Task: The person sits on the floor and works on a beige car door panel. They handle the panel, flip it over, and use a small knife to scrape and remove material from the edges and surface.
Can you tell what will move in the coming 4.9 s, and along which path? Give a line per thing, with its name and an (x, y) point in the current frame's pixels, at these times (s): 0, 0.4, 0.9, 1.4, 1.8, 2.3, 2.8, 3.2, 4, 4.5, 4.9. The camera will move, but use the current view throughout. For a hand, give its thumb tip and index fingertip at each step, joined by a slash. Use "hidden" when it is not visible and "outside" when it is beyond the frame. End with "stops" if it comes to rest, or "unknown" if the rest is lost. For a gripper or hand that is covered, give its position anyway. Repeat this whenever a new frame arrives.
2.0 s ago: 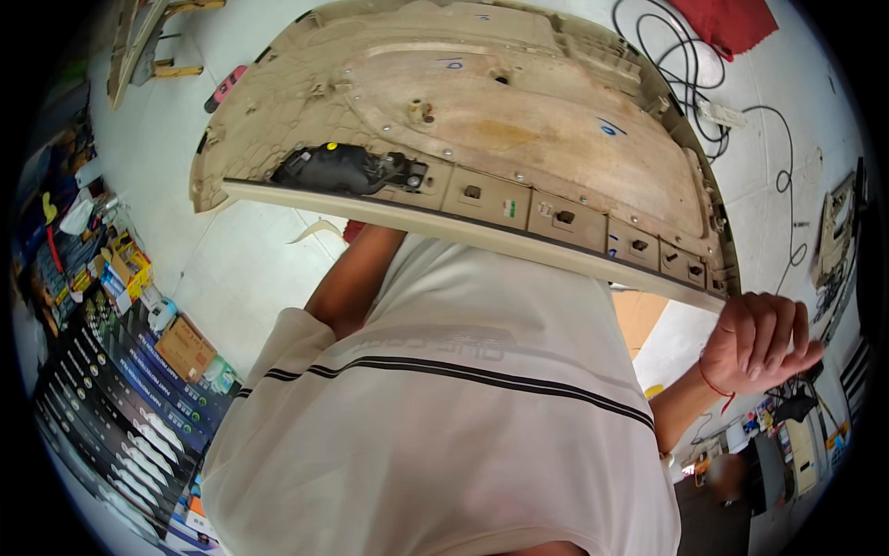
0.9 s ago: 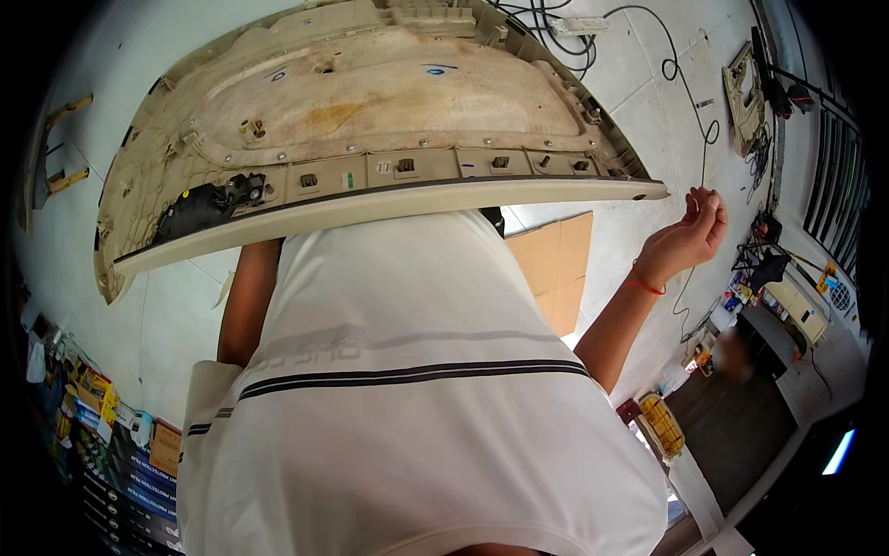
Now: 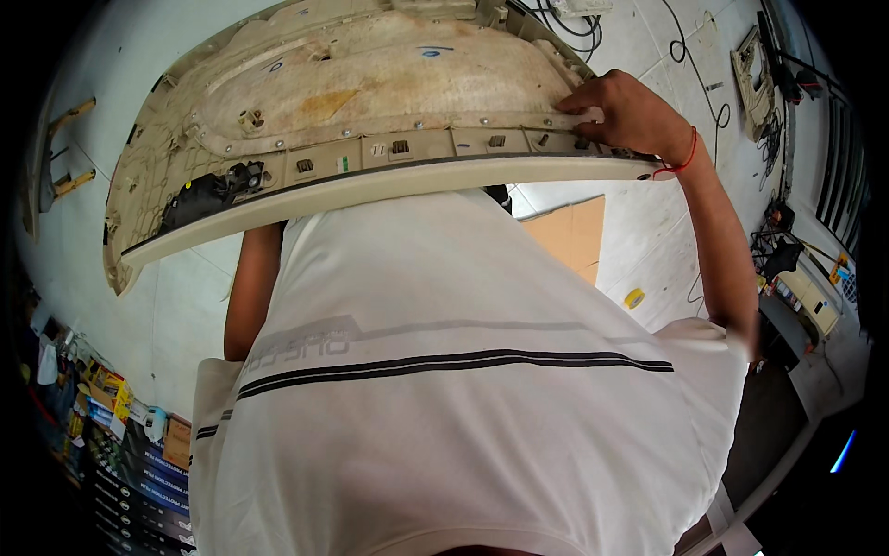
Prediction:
large beige car door panel: (368, 111) (340, 105) (290, 123) (278, 130) (274, 131) outside outside outside outside outside outside
left hand: (297, 141)/(284, 125) (305, 144)/(290, 129) (328, 134)/(313, 119) (331, 120)/(314, 104) (331, 118)/(315, 103) (304, 24)/(291, 18) outside outside unknown
right hand: (586, 124)/(567, 104) (587, 123)/(570, 107) (259, 115)/(267, 102) (261, 128)/(269, 114) (259, 132)/(266, 117) outside unknown

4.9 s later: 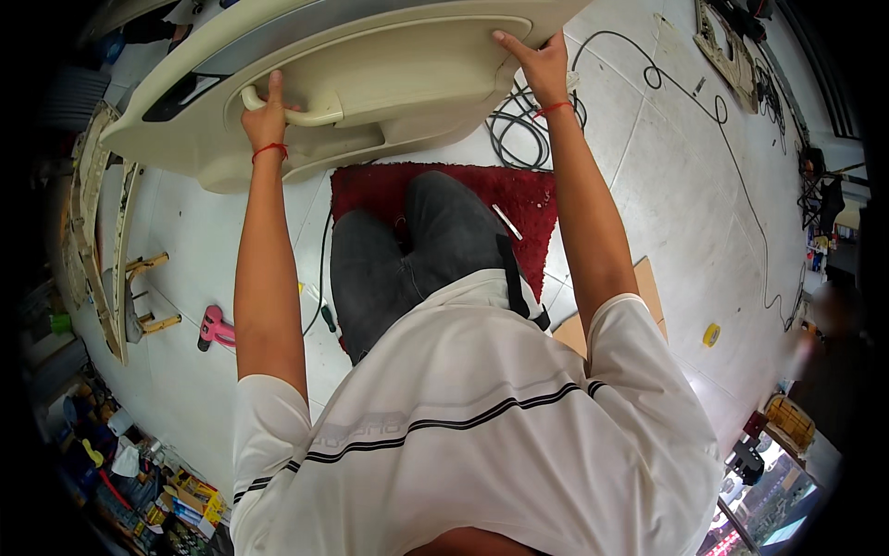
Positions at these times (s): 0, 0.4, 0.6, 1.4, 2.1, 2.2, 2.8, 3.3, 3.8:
large beige car door panel: (368, 76) (370, 81) (369, 82) (364, 86) (350, 87) (354, 86) (365, 69) (334, 94) (336, 90)
left hand: (280, 72)/(277, 100) (277, 74)/(276, 101) (278, 74)/(277, 102) (275, 75)/(274, 102) (297, 94)/(296, 101) (297, 93)/(297, 102) (317, 90)/(320, 101) (256, 111)/(222, 135) (249, 110)/(197, 128)
right hand: (497, 39)/(526, 19) (500, 29)/(525, 13) (503, 31)/(520, 14) (522, 50)/(501, 22) (471, 108)/(479, 74) (471, 106)/(480, 72) outside outside outside

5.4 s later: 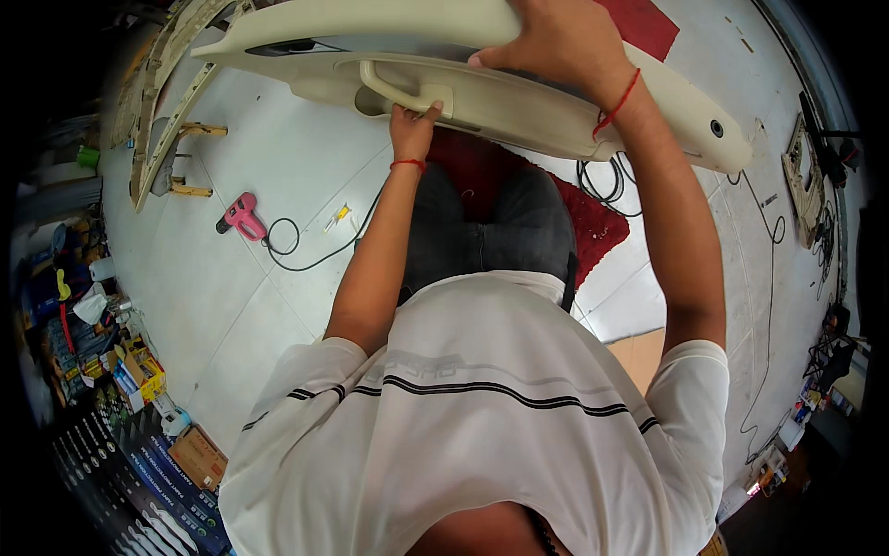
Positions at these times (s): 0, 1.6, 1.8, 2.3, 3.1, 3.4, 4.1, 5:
large beige car door panel: (479, 81) (675, 186) (800, 300) (827, 184) (670, 18) (637, 56) (660, 15) (660, 15)
left hand: (440, 103)/(420, 89) (568, 172)/(567, 148) (515, 165)/(512, 147) (420, 205)/(412, 186) (422, 192)/(418, 174) (508, 41)/(500, 22) stops
right hand: (478, 61)/(519, 28) (739, 284)/(766, 267) (816, 291)/(825, 288) unknown

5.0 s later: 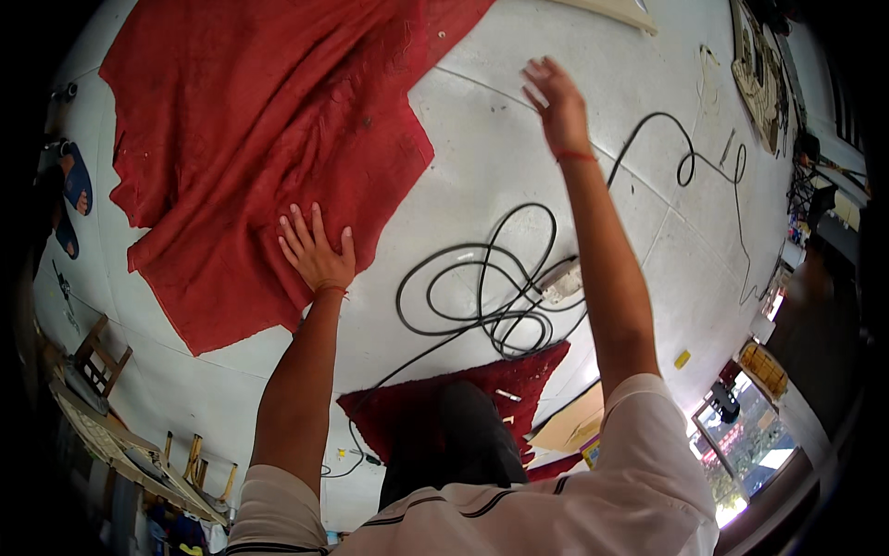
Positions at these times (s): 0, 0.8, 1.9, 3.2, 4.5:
small silver utility knife: (508, 395) (508, 395) hidden (488, 461) (492, 460)
left hand: (345, 227)/(313, 202) (336, 197)/(305, 167) (422, 435)/(420, 415) (581, 428)/(584, 413) (586, 480)/(592, 473)
right hand: (546, 85)/(539, 71) (419, 381)/(427, 382) (504, 450)/(497, 449) (492, 454)/(482, 460) (495, 453)/(484, 457)

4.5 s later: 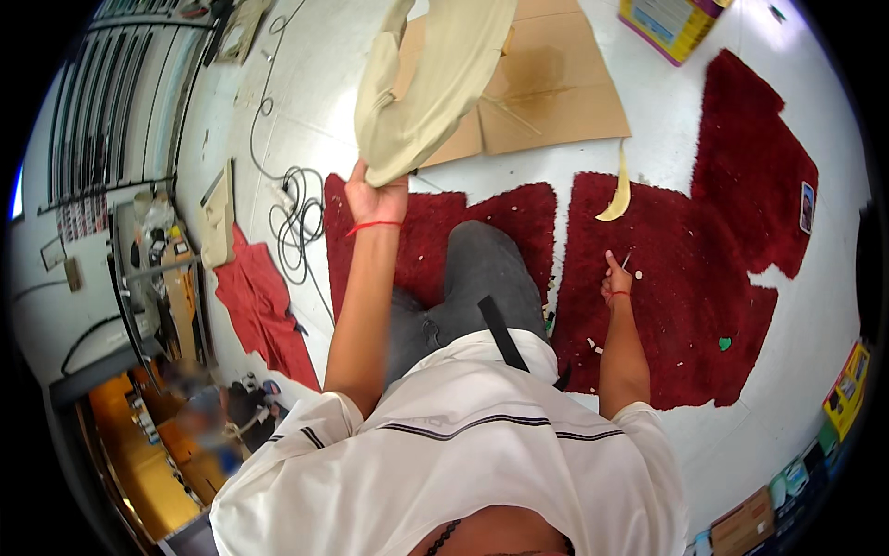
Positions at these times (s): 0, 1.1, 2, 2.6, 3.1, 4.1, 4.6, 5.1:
beige oval armrest insert: (431, 69) (393, 114) (394, 143) (381, 148) (386, 138) (400, 152) (400, 152) (400, 162)
left hand: (362, 152)/(376, 132) (395, 169)/(401, 157) (383, 217)/(382, 207) (400, 202)/(384, 196) (401, 199)/(388, 197) (403, 313)/(378, 305) (377, 321)/(378, 334) (425, 224)/(392, 198)

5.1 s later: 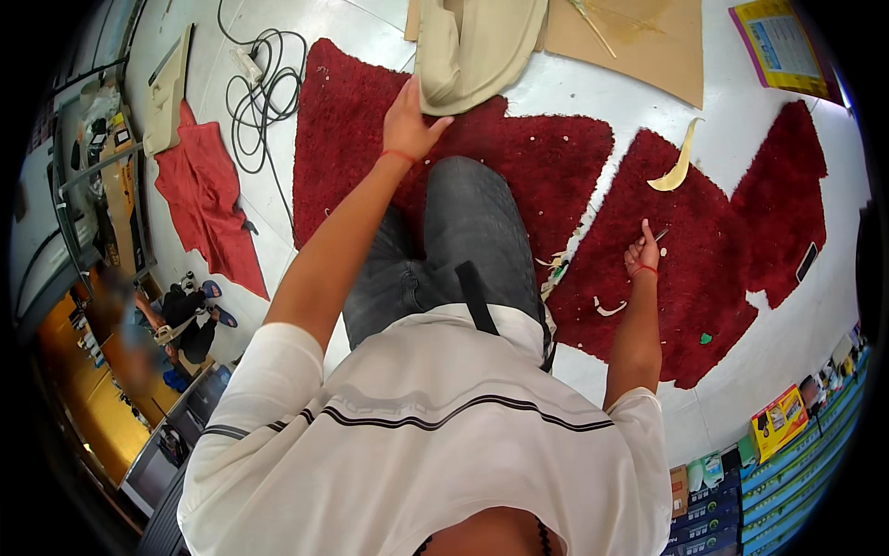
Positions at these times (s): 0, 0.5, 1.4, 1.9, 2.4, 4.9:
beige oval armrest insert: (479, 35) (488, 22) outside outside (519, 4) hidden
small silver utility knife: (660, 235) (658, 241) (653, 236) (655, 235) (653, 234) (739, 209)
left hand: (446, 118)/(411, 77) (459, 102)/(419, 55) (426, 48)/(411, 42) (397, 28)/(431, 29) (355, 107)/(384, 111) (266, 268)/(267, 264)
right hand: (647, 219)/(646, 243) (645, 224)/(645, 248) (641, 222)/(639, 247) (642, 220)/(639, 243) (640, 217)/(637, 240) (737, 211)/(743, 199)

